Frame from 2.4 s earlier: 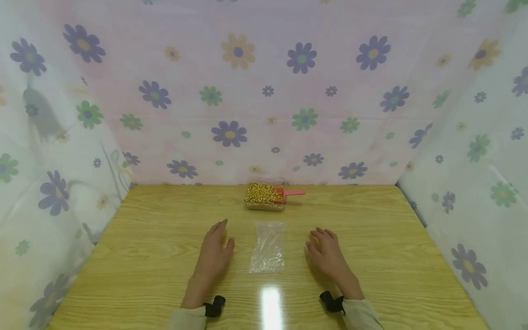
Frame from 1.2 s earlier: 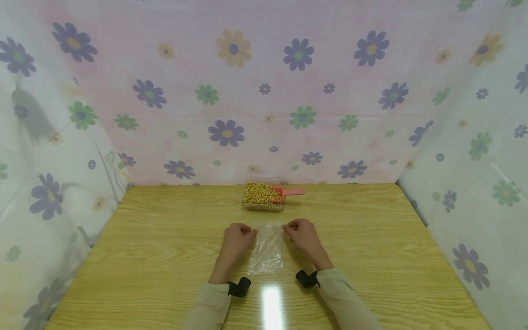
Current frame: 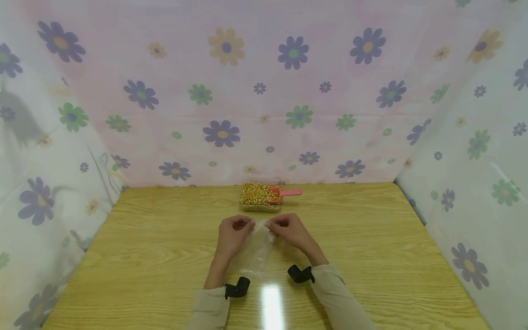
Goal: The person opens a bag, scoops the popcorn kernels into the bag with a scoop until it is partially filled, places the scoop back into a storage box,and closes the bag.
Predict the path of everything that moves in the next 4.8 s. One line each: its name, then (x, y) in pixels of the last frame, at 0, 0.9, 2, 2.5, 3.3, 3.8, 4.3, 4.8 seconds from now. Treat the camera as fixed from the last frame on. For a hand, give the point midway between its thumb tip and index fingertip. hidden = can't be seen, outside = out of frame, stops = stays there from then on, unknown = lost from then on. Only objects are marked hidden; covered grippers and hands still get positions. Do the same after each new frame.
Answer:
clear plastic zip bag: (254, 247) (257, 247) (259, 242) (259, 230) (258, 216) (259, 216) (260, 221) (262, 221)

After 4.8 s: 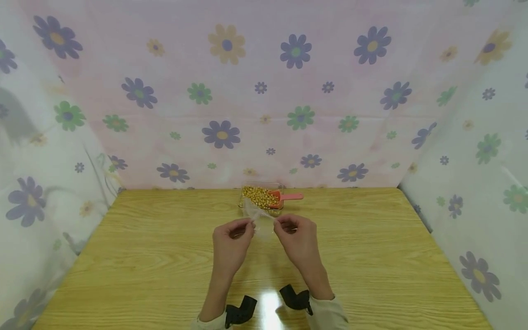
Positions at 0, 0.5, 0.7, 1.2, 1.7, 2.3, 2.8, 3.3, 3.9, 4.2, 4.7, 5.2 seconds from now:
left hand: (249, 223) (250, 223) (254, 223) (250, 221) (244, 219) (250, 222) (246, 219) (241, 219) stops
right hand: (268, 223) (275, 218) (270, 219) (267, 222) (270, 223) (268, 224) (264, 219) (275, 212) (290, 205) (291, 197) (284, 189) (290, 181)

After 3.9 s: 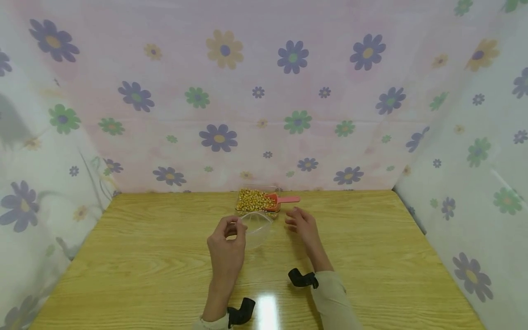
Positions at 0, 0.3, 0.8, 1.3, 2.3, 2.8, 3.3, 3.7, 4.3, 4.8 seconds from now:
pink plastic scoop: (275, 200) (275, 200) (274, 198) (277, 193) (273, 197) (269, 197) (269, 199) (272, 201) (275, 210) (271, 217)
right hand: (287, 208) (288, 200) (281, 192) (287, 184) (289, 196) (288, 197) (291, 199) (297, 203) (302, 211) (300, 216)

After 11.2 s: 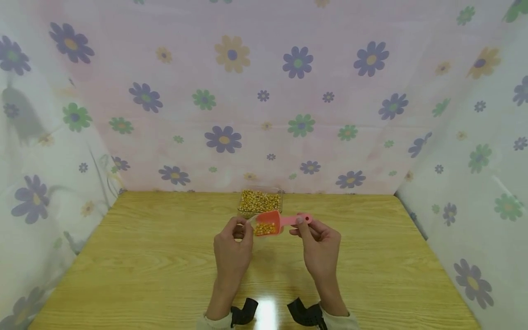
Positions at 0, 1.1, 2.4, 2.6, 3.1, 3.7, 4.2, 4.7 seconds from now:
pink plastic scoop: (271, 223) (273, 222) (273, 222) (274, 222) (271, 223) (275, 221) (292, 201) (284, 195)
right hand: (292, 217) (290, 217) (288, 219) (289, 218) (286, 219) (293, 217) (309, 200) (295, 192)

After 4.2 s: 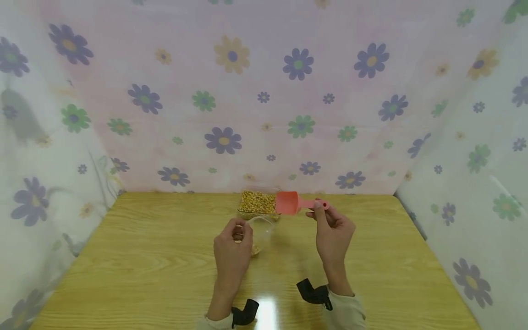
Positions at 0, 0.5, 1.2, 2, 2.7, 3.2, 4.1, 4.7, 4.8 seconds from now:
pink plastic scoop: (292, 203) (284, 196) (280, 197) (279, 197) (278, 197) (274, 197) (272, 202) stops
right hand: (310, 201) (295, 193) (289, 191) (286, 191) (285, 191) (280, 190) (286, 198) stops

